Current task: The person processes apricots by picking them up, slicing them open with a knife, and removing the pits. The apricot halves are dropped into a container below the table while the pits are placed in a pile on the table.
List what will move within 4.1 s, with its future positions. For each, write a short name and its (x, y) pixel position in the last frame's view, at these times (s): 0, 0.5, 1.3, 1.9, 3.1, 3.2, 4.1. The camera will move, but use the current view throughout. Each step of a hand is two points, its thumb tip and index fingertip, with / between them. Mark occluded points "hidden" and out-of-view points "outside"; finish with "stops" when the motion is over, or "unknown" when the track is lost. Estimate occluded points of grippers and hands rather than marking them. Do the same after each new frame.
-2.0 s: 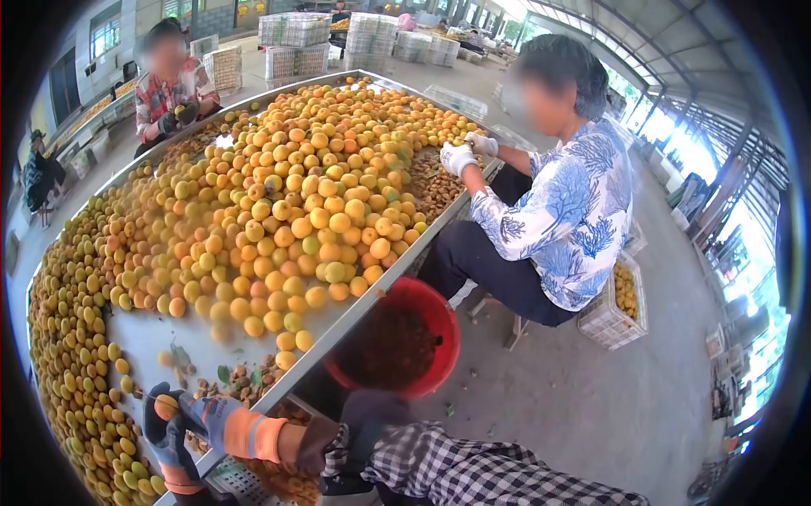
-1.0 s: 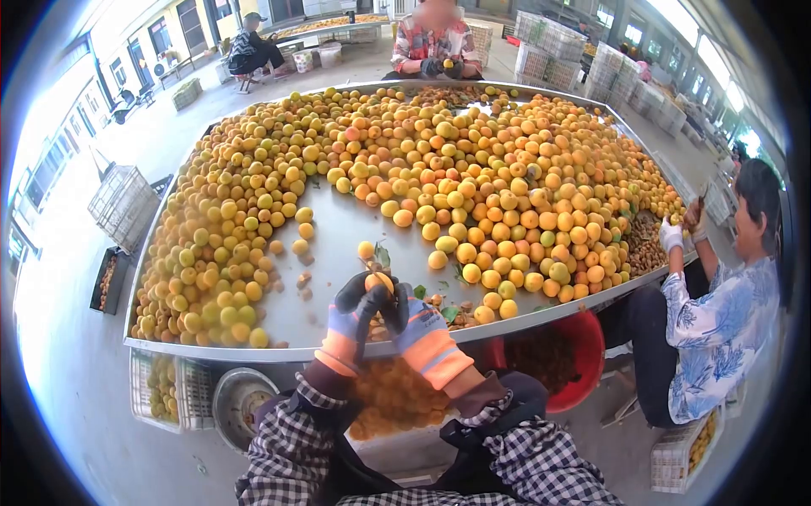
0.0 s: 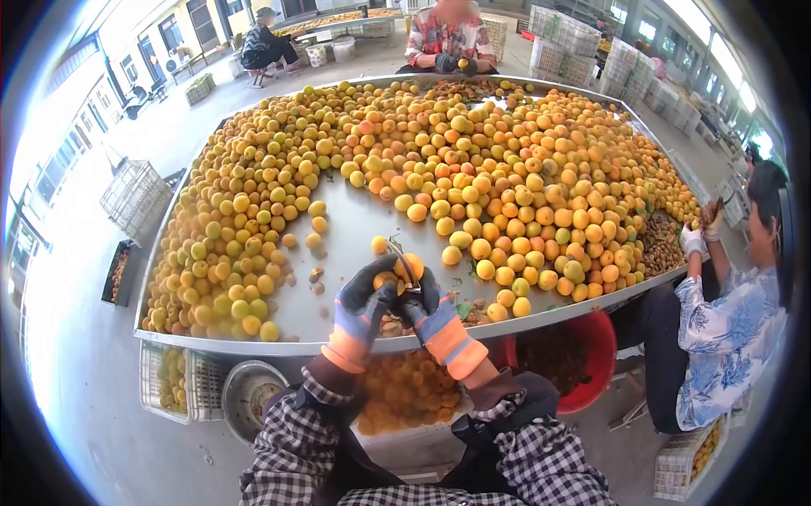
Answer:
curved knife with red handle: (405, 266) (427, 316) (497, 239) (496, 253) hidden hidden (401, 265)
orange apricot: (394, 277) (364, 281) (417, 315) (423, 313) hidden hidden hidden
yellow apricot: hidden hidden hidden (452, 256) (452, 256) (452, 256) (375, 273)
left hand: (395, 284)/(394, 261) (370, 292)/(373, 254) (428, 324)/(430, 305) (429, 319)/(430, 301) (417, 320)/(424, 308) (417, 322)/(423, 309) (370, 287)/(373, 256)
right hand: (398, 305)/(404, 272) (415, 338)/(405, 309) (460, 250)/(456, 243) (478, 249)/(466, 260) (459, 257)/(468, 246) (455, 254)/(464, 241) (404, 294)/(404, 281)

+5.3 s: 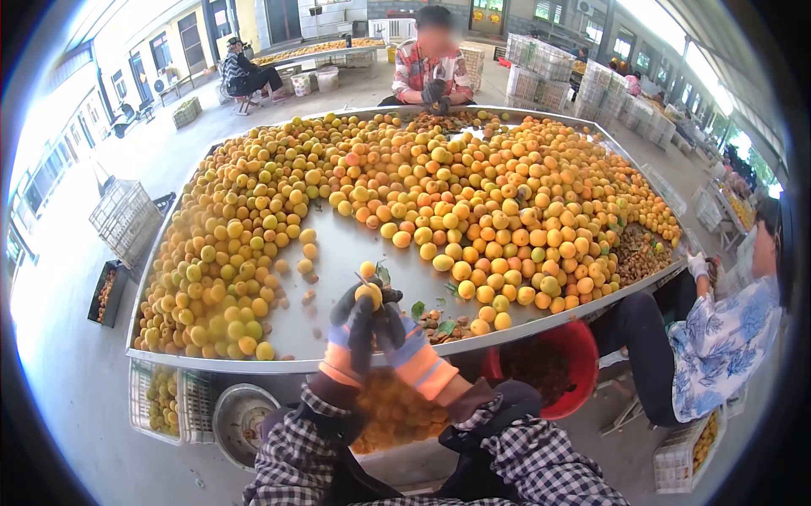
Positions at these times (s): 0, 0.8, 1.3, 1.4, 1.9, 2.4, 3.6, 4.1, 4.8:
curved knife with red handle: hidden (374, 297) (379, 297) (379, 297) hidden hidden hidden (381, 303) (448, 285)
yellow apricot: (369, 296) (365, 298) (373, 298) (376, 299) (384, 298) (374, 296) (373, 299) (376, 304) (370, 321)
left hand: (368, 298)/(380, 287) (374, 300)/(377, 288) (370, 296)/(380, 296) (367, 295)/(384, 300) (373, 293)/(389, 297) (381, 298)/(386, 298) (374, 294)/(390, 300) (382, 309)/(387, 303) (378, 333)/(387, 309)
right hand: (373, 327)/(373, 309) (378, 326)/(382, 310) (384, 326)/(386, 312) (379, 324)/(382, 315) (387, 319)/(399, 298) (380, 327)/(381, 306) (383, 330)/(392, 317) (380, 332)/(384, 294) (425, 311)/(420, 293)

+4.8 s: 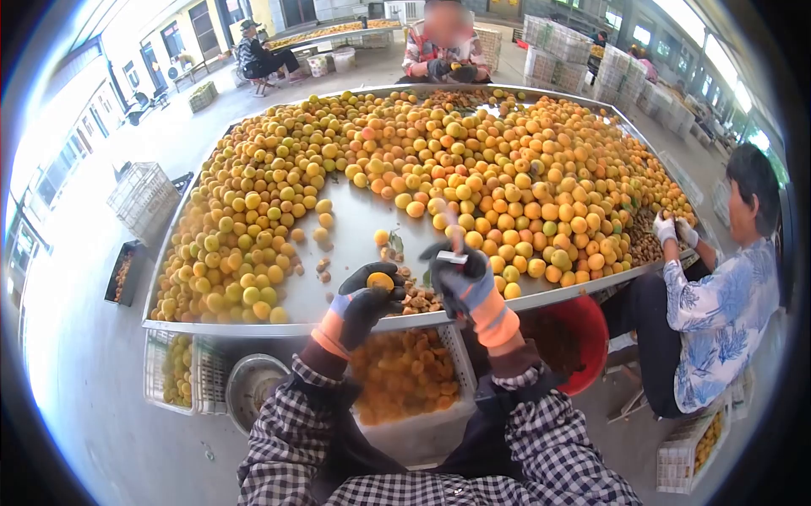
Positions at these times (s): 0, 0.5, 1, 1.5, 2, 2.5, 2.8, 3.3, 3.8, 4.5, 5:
curved knife with red handle: (454, 243) (492, 237) (483, 234) (477, 246) (502, 222) (477, 221) (472, 216) (468, 211) (457, 210) (443, 212) (444, 210)
yellow apricot: (380, 282) (418, 302) (414, 302) (406, 292) hidden hidden hidden hidden hidden hidden hidden
yellow-orange apricot: (381, 237) (381, 237) (381, 237) (381, 237) (381, 237) (381, 237) (381, 237) (375, 215) hidden hidden hidden
left hand: (385, 289)/(395, 268) (429, 310)/(431, 294) (424, 309)/(421, 293) (416, 299)/(415, 290) (405, 335)/(407, 330) (396, 333)/(402, 321) (372, 237)/(371, 221) (375, 212)/(378, 212) (379, 191)/(381, 185) (327, 204)/(322, 189) (255, 174)/(253, 152)
right hand: (431, 268)/(426, 251) (456, 245)/(449, 234) (459, 235)/(448, 237) (464, 238)/(450, 242) (483, 222)/(475, 223) (453, 233)/(454, 230) (448, 232)/(448, 228) (446, 230)/(447, 225) (438, 231)/(436, 227) (426, 236)/(427, 231) (425, 232)/(425, 226)

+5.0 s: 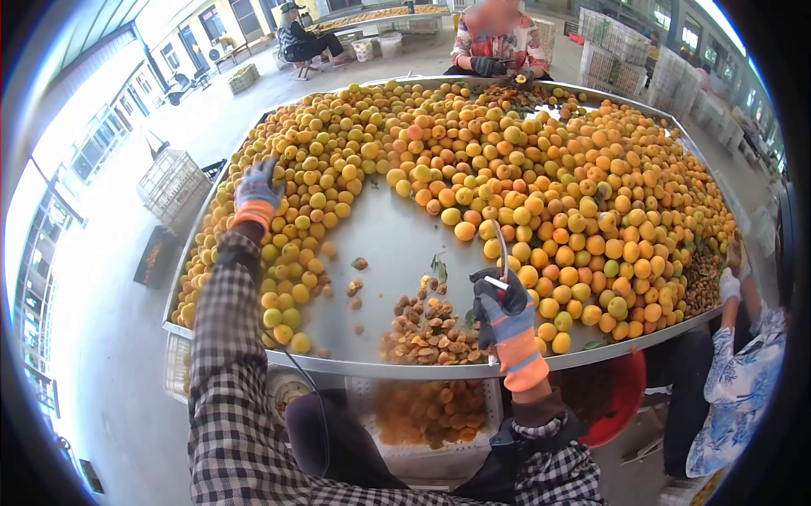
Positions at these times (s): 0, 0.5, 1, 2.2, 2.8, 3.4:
curved knife with red handle: (503, 264) (518, 292) hidden (554, 283) stops
green leaf: (472, 317) (472, 317) (472, 317) (515, 313) (610, 454) hidden
green leaf with stem: (440, 268) (440, 268) (440, 268) (419, 282) hidden hidden
left hand: (278, 182)/(275, 157) (396, 270)/(403, 252) (386, 321)/(384, 302) (417, 278)/(429, 264) (298, 396)/(300, 389) (370, 272)/(370, 265)
right hand: (477, 287)/(477, 278) (509, 295)/(511, 284) (524, 293)/(524, 277) (516, 323)/(526, 312) (604, 463)/(608, 452) (526, 337)/(524, 325)

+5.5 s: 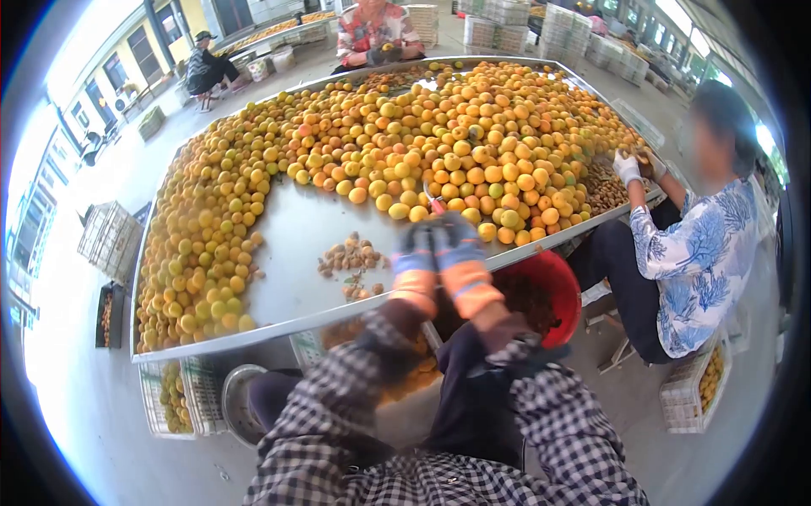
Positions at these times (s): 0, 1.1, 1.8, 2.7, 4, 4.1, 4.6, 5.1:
curved knife with red handle: (435, 202) (435, 202) (435, 202) (441, 206) (475, 145) (470, 148) (414, 177) (369, 192)
small bunch of brown apricot pits: (352, 262) (361, 280) (356, 254) hidden hidden hidden hidden hidden
bunch of yellow-orange apricots: hidden hidden hidden (481, 198) (479, 199) (470, 202) (416, 233) (375, 247)
left hand: (437, 247)/(432, 232) (353, 275)/(354, 268) (342, 242)/(356, 241) (432, 242)/(433, 239) (465, 156)/(465, 144) (461, 159)/(461, 147) (411, 190)/(408, 178) (373, 207)/(374, 192)
right hand: (438, 227)/(440, 214) (368, 268)/(367, 263) (352, 246)/(359, 246) (451, 232)/(454, 222) (501, 161)/(515, 153) (498, 166)/(511, 159) (451, 199)/(457, 190) (533, 186)/(548, 177)

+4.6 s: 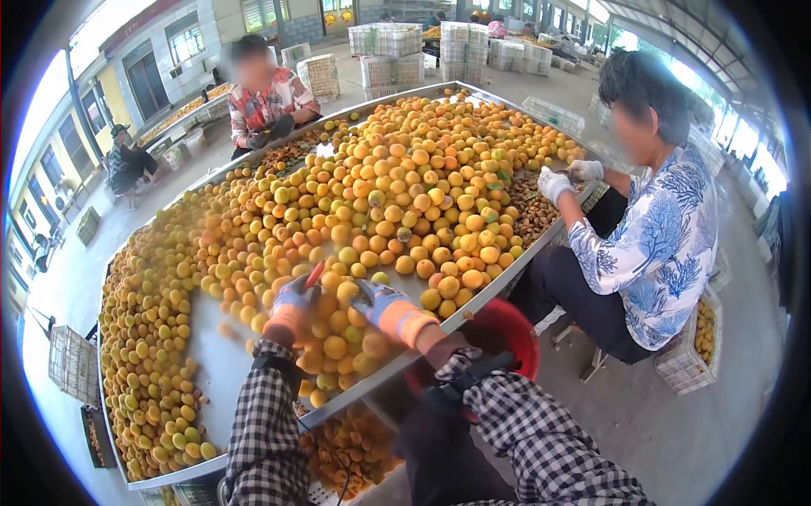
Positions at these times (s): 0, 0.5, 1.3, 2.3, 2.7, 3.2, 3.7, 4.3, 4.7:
curved knife with red handle: (316, 272) (267, 313) (277, 351) (273, 350) (273, 377) (260, 397) (258, 413) (266, 422) (257, 417)
orange-red apricot: hidden hidden (169, 391) (196, 364) (196, 434) (203, 439) (191, 448) (196, 453) (197, 456)
bunch of yellow-orange apricots: (337, 326) (302, 350) stops
left hand: (315, 289)/(310, 275) (273, 331)/(271, 311) (290, 387)/(282, 374) (205, 367)/(199, 364) (234, 415)/(229, 387) (257, 424)/(240, 395) (240, 428)/(234, 400) (247, 437)/(233, 412) (245, 438)/(232, 408)
right hand: (350, 299)/(359, 281) (447, 244)/(462, 225) (275, 384)/(269, 364) (268, 369)/(261, 362) (268, 394)/(268, 392) (281, 422)/(259, 407) (277, 436)/(265, 420) (274, 444)/(267, 432) (271, 439)/(263, 429)

